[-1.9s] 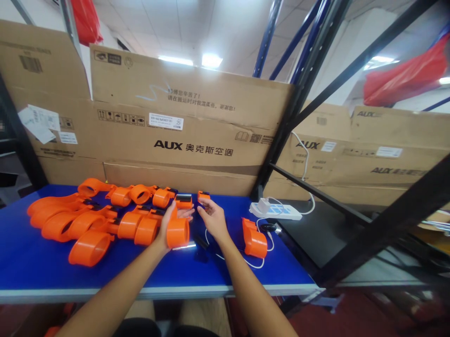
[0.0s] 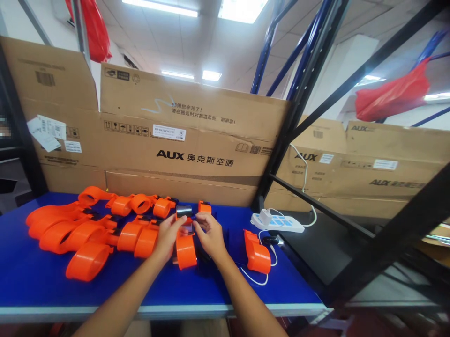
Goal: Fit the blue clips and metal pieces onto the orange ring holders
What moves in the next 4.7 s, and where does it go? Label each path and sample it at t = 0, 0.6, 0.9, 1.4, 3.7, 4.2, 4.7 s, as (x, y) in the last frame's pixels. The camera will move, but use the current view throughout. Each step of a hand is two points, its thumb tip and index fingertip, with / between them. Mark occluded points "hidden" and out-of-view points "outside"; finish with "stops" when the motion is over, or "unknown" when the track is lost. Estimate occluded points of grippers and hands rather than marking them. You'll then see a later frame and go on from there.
blue clip: hidden hidden hidden hidden hidden (237, 228) (226, 201)
left hand: (187, 217)/(185, 215) (188, 218)/(186, 216) (188, 218)/(185, 216) (196, 221)/(198, 222) unknown
right hand: (194, 222)/(194, 219) (194, 222)/(192, 222) (193, 222)/(192, 222) (204, 213)/(198, 208) (238, 234)/(234, 213) (239, 233)/(233, 223) (225, 205)/(221, 199)

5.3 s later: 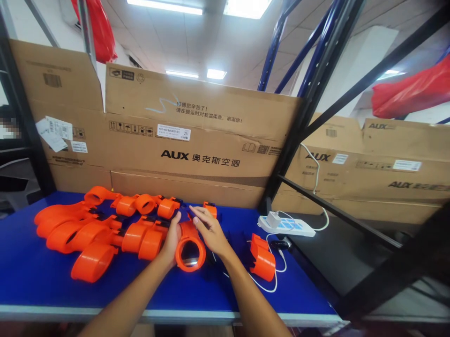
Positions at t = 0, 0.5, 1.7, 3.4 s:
orange ring holder: (190, 246) (195, 236) (194, 234) (203, 217)
blue clip: (191, 213) (190, 212) (189, 211) (210, 198)
left hand: (183, 210)/(196, 210) (183, 212)/(185, 209) (180, 213)/(180, 205) (198, 226)/(197, 210)
right hand: (194, 218)/(189, 208) (198, 220)/(195, 211) (196, 223)/(195, 209) (216, 210)/(204, 215)

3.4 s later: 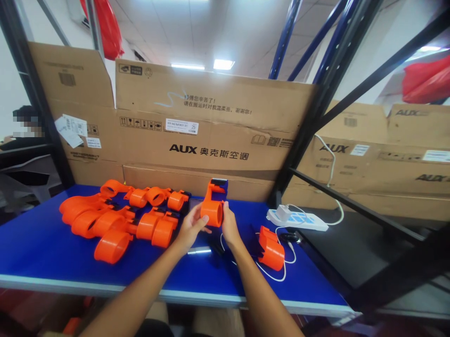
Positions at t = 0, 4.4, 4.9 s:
orange ring holder: (212, 208) (241, 212) (241, 212)
orange ring holder: (114, 188) (115, 184) (133, 178)
orange ring holder: hidden (83, 186) (107, 186)
left hand: (208, 216)/(207, 202) (116, 179)/(107, 182) unknown
right hand: (226, 201)/(213, 206) (236, 201)/(234, 201) (236, 201)/(233, 201)

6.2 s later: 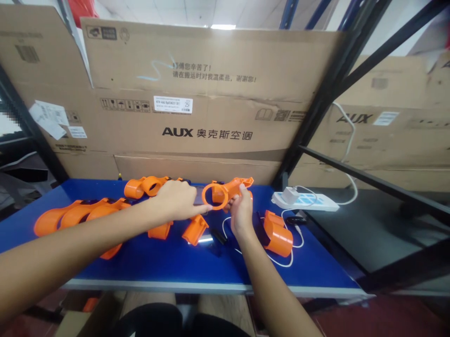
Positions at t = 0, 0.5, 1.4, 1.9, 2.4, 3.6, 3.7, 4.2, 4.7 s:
orange ring holder: (225, 193) (223, 193) (217, 195) (219, 194) (222, 194) (218, 197) (217, 196) (224, 206) (195, 208)
orange ring holder: (193, 228) (164, 228) (155, 204) (174, 191) hidden (173, 229) (173, 222) (155, 220) (155, 220)
left hand: (209, 208)/(188, 202) (184, 215)/(175, 206) (176, 204)/(179, 207) (171, 195)/(175, 193) unknown
right hand: (242, 182)/(233, 188) (239, 183)/(234, 189) (231, 184)/(227, 186) (232, 184)/(228, 185) (236, 184)/(232, 186) (233, 184)/(227, 186) (232, 185)/(227, 186) (243, 185)/(219, 187) (232, 190)/(220, 187)

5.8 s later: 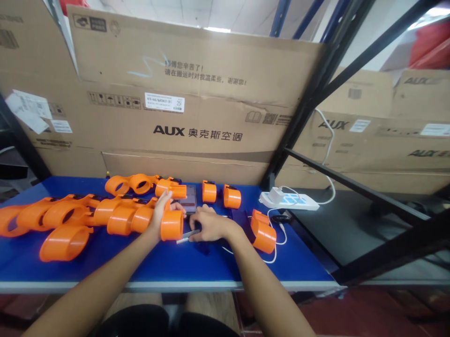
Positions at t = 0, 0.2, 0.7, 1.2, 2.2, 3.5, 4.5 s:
flat metal piece: (186, 240) (188, 230) (190, 221) (193, 208) (204, 191) (197, 190) (194, 190)
right hand: (192, 240)/(194, 229) (191, 233)/(194, 229) (193, 219)/(195, 223) (195, 204)/(194, 206) (203, 188)/(207, 193) (197, 193)/(199, 194) (196, 195)/(197, 190)

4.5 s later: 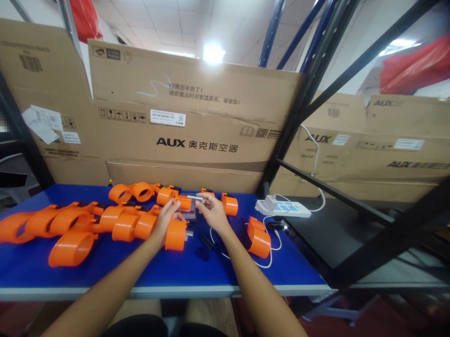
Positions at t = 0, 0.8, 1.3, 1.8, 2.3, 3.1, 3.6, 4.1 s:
flat metal piece: (195, 198) (189, 197) (181, 194) (181, 195) (180, 194) hidden hidden hidden
black plastic clip: (205, 242) (205, 242) (205, 242) (198, 233) (193, 224) (188, 200) (183, 198) (180, 198)
right hand: (197, 202)/(197, 197) (199, 201)/(197, 201) (193, 208)/(189, 205) (187, 226)/(186, 223) (190, 225)/(189, 222) (194, 207)/(192, 201) (206, 200)/(205, 192) (204, 221)/(201, 218)

